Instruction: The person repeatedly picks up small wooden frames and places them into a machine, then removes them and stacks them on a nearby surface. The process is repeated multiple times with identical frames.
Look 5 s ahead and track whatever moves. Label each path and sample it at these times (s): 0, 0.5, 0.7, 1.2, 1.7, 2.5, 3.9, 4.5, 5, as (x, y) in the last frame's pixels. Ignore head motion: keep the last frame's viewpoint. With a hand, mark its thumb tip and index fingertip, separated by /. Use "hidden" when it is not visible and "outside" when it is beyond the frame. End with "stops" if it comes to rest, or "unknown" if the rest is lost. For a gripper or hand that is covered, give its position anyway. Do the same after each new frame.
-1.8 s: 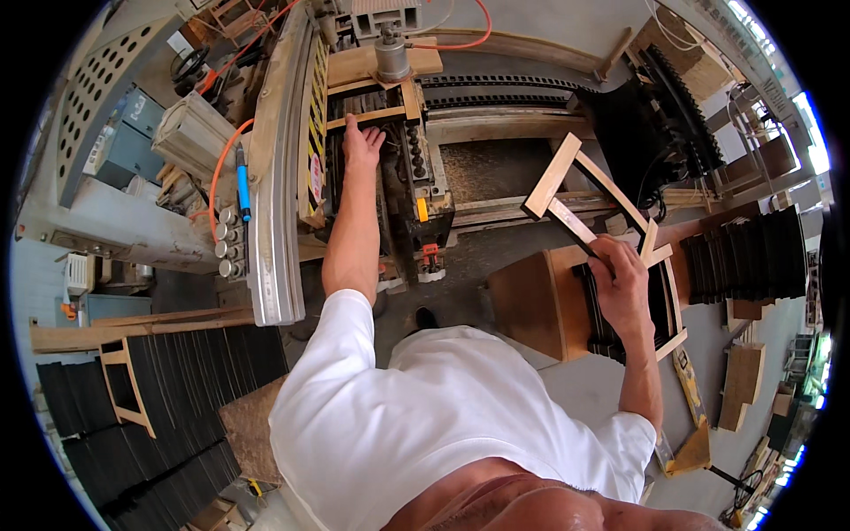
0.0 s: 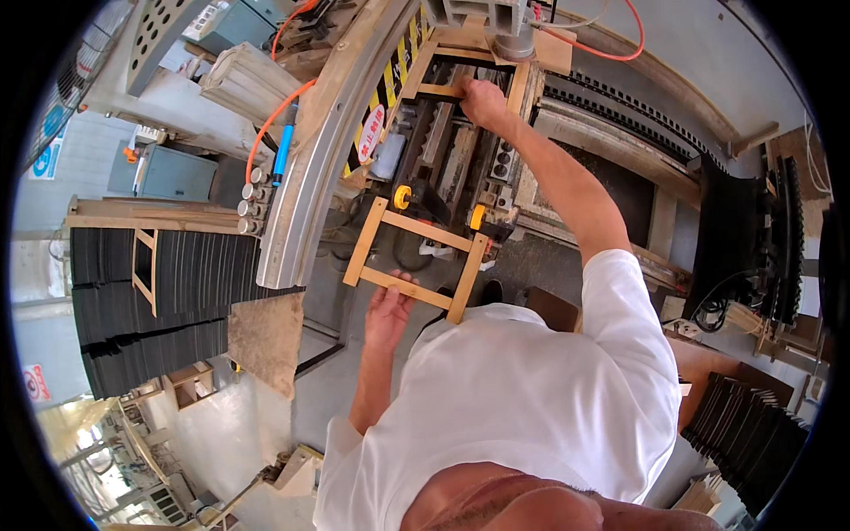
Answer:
small wooden frame: (416, 260) (387, 280) (390, 288) (359, 298) (190, 344) (143, 271) stops
small wooden frame: (471, 77) (468, 76) (464, 74) (480, 74) (477, 71) (472, 80) (472, 80) (472, 80) (478, 116)
small wooden frame: (635, 438) (635, 438) (635, 438) (635, 438) (635, 438) (635, 438) (634, 433) (656, 347) (559, 198)
left hand: (394, 288)/(399, 274) (374, 302)/(376, 292) (381, 306)/(384, 299) (354, 315)/(355, 305) (185, 375)/(186, 359) (132, 283)/(130, 278) (303, 257)/(280, 245) (450, 109)/(452, 116) (462, 132)/(467, 131)
right hand: (470, 101)/(462, 91) (472, 100)/(462, 90) (469, 99)/(462, 85) (475, 95)/(472, 80) (481, 90)/(478, 73) (503, 212)/(507, 197) (609, 439)/(622, 438) (622, 392)/(638, 382) (551, 247)/(553, 232)

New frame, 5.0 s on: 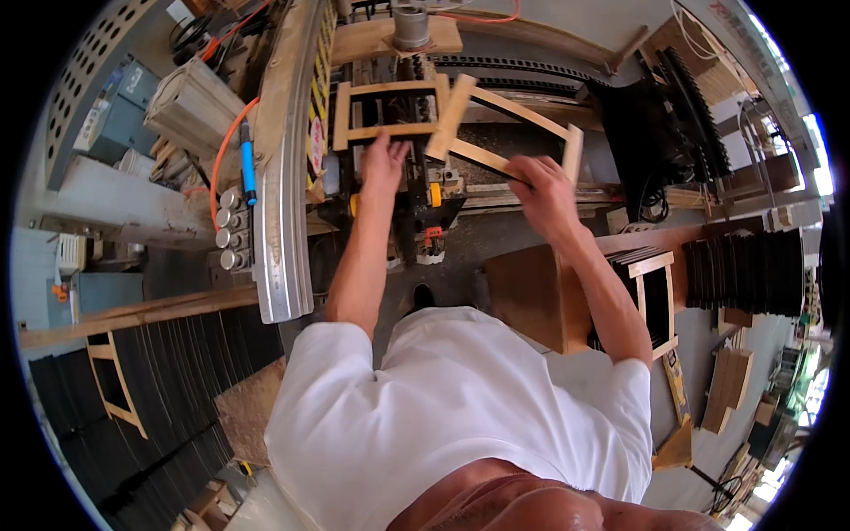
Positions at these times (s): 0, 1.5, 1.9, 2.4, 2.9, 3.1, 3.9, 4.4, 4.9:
small wooden frame: (390, 112) (382, 311) (391, 313) (393, 319) (390, 315) (383, 318) (158, 479) (112, 394) (110, 393)
small wooden frame: (507, 137) (372, 77) (371, 76) (371, 76) (370, 78) (374, 74) (372, 77) (381, 79) (381, 79)
left hand: (381, 131)/(383, 131) (380, 335)/(373, 328) (386, 332)/(380, 327) (387, 333)/(383, 330) (384, 330)/(381, 329) (378, 334)/(373, 331) (169, 496)/(160, 482) (111, 409)/(125, 404) (332, 363)/(346, 362)
right hand: (515, 183)/(512, 169) (379, 99)/(368, 94) (375, 100)/(364, 92) (373, 101)/(363, 91) (370, 105)/(362, 92) (373, 98)/(361, 91) (377, 92)/(372, 77) (429, 186)/(428, 174) (584, 256)/(591, 237)

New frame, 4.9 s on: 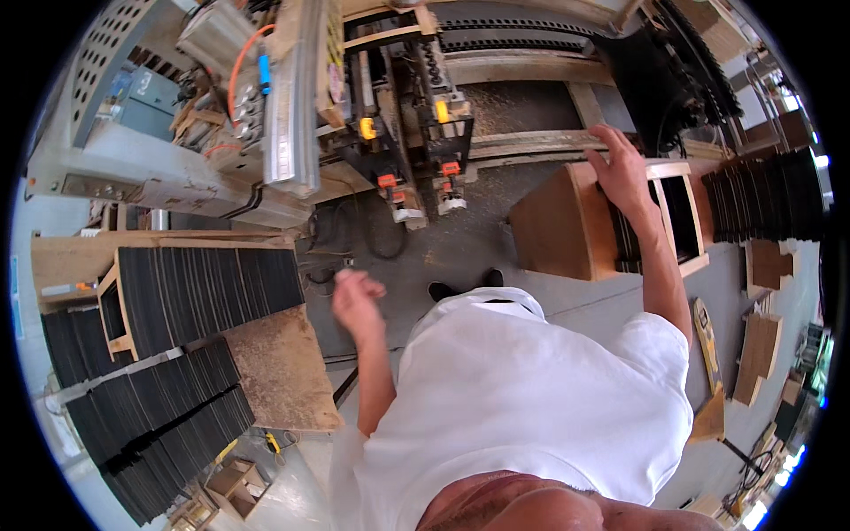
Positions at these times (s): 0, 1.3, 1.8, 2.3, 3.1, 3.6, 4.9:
small wooden frame: (386, 27) (386, 27) (381, 30) (401, 65) (401, 173) (370, 210) (370, 229)
small wooden frame: (677, 219) (676, 119) (587, 61) (403, 48) (381, 33) (379, 28) (373, 27)
left hand: (345, 279)/(359, 280) (378, 59)/(385, 65) (377, 44)/(375, 51) (405, 89)/(404, 82) (404, 219)/(395, 207) (376, 242)/(369, 233) (377, 252)/(375, 246)
right hand: (593, 152)/(595, 132) (684, 179)/(691, 164) (608, 116)/(608, 98) (423, 74)/(416, 64) (396, 52)/(384, 47) (390, 45)/(382, 38) (388, 47)/(380, 38)

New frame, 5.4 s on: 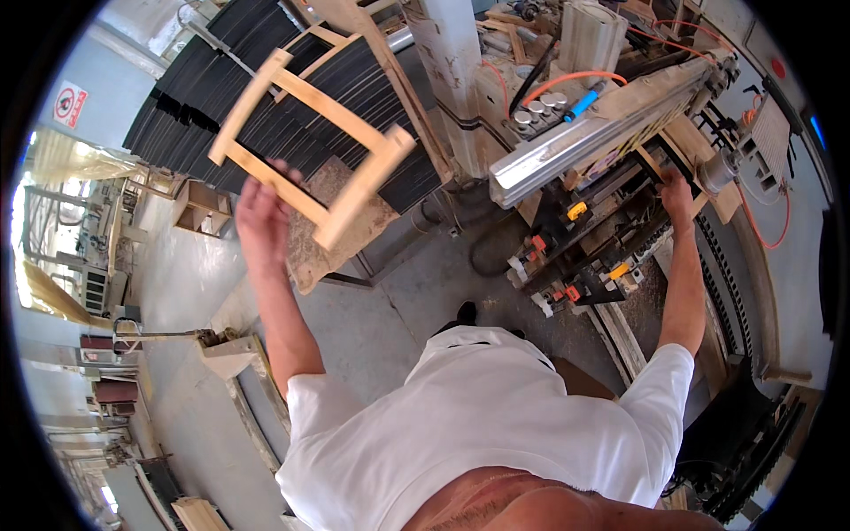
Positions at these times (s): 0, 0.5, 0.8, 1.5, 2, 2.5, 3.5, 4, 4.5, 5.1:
small wooden frame: (309, 146) (304, 59) stops
small wooden frame: (668, 162) (671, 173) (671, 173) (671, 173) (671, 173) (671, 173) (641, 202) (621, 232) (569, 260) (502, 257)
small wooden frame: (613, 508) (613, 508) (613, 508) (602, 502) (640, 499) (663, 425) (653, 203) (664, 179) (664, 167) (668, 171)
left hand: (269, 182)/(275, 165) (272, 71)/(277, 84) (258, 107)/(274, 107) (524, 321)/(523, 325) (573, 258)/(574, 262) (647, 174)/(639, 185) (621, 218)/(626, 214) (585, 234)/(594, 231) (519, 267)/(529, 260) (477, 256)/(482, 256)
right hand: (660, 186)/(665, 173) (641, 210)/(648, 205) (623, 287)/(630, 280) (581, 500)/(590, 505) (603, 511)/(612, 513) (619, 451)/(631, 452) (639, 233)/(646, 223) (653, 204)/(657, 193) (655, 192)/(656, 181) (657, 192)/(662, 180)

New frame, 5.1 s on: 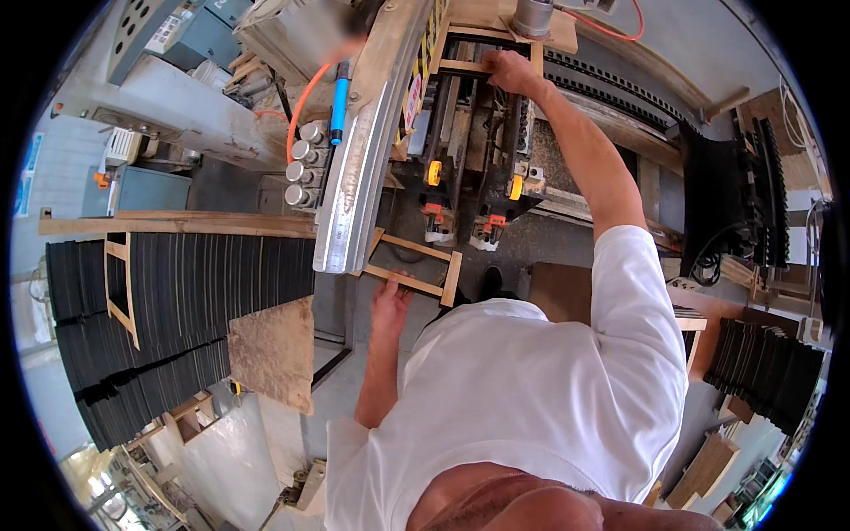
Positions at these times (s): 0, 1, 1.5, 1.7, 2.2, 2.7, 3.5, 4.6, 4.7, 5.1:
small wooden frame: (409, 267) (433, 266) (382, 279) (336, 313) (126, 351) (119, 272) (108, 277) (114, 288) stops
small wooden frame: (486, 53) (481, 53) (481, 52) (478, 51) (483, 51) (493, 57) (493, 57) (493, 57) (494, 58) (484, 75)
small wooden frame: (685, 345) (685, 345) (685, 345) (685, 345) (685, 345) (685, 345) (668, 362) (698, 316) (689, 294) (623, 167)
left hand: (392, 277)/(397, 271) (416, 273)/(419, 271) (374, 303)/(369, 291) (329, 352)/(319, 333) (126, 391)/(124, 375) (106, 314)/(110, 310) (120, 271)/(101, 263) (469, 66)/(469, 78) (468, 62)/(469, 72) (471, 90)/(474, 96)
right hand: (493, 80)/(488, 66) (491, 74)/(480, 67) (492, 74)/(481, 66) (487, 75)/(478, 65) (476, 71)/(475, 58) (507, 209)/(508, 201) (669, 330)/(678, 322) (678, 363)/(687, 354) (671, 345)/(682, 335) (624, 222)/(627, 208)

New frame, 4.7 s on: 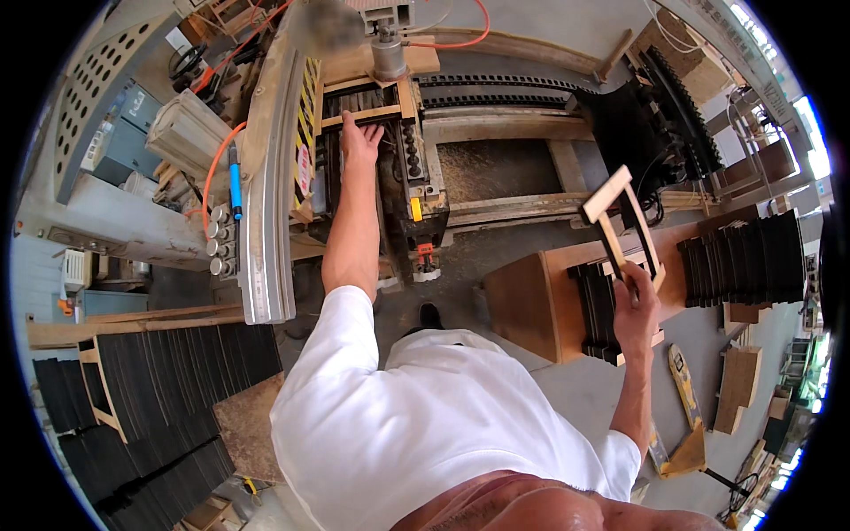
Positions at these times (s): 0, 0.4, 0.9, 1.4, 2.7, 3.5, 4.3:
small wooden frame: (364, 102) (359, 121) (375, 155) (386, 218) (345, 308) (350, 323) (121, 440)
small wooden frame: (623, 231) (495, 146) (383, 140) (367, 104) (353, 100) (359, 93) (343, 106)
left hand: (346, 114)/(352, 123) (355, 139)/(362, 143) (339, 181)/(366, 171) (357, 256)/(366, 244) (333, 334)/(339, 326) (343, 340)/(348, 336) (125, 482)/(121, 465)
right hand: (620, 282)/(625, 268) (517, 194)/(513, 180) (389, 174)/(383, 164) (376, 134)/(366, 124) (369, 120)/(359, 110) (368, 118)/(357, 105) (365, 114)/(361, 94)

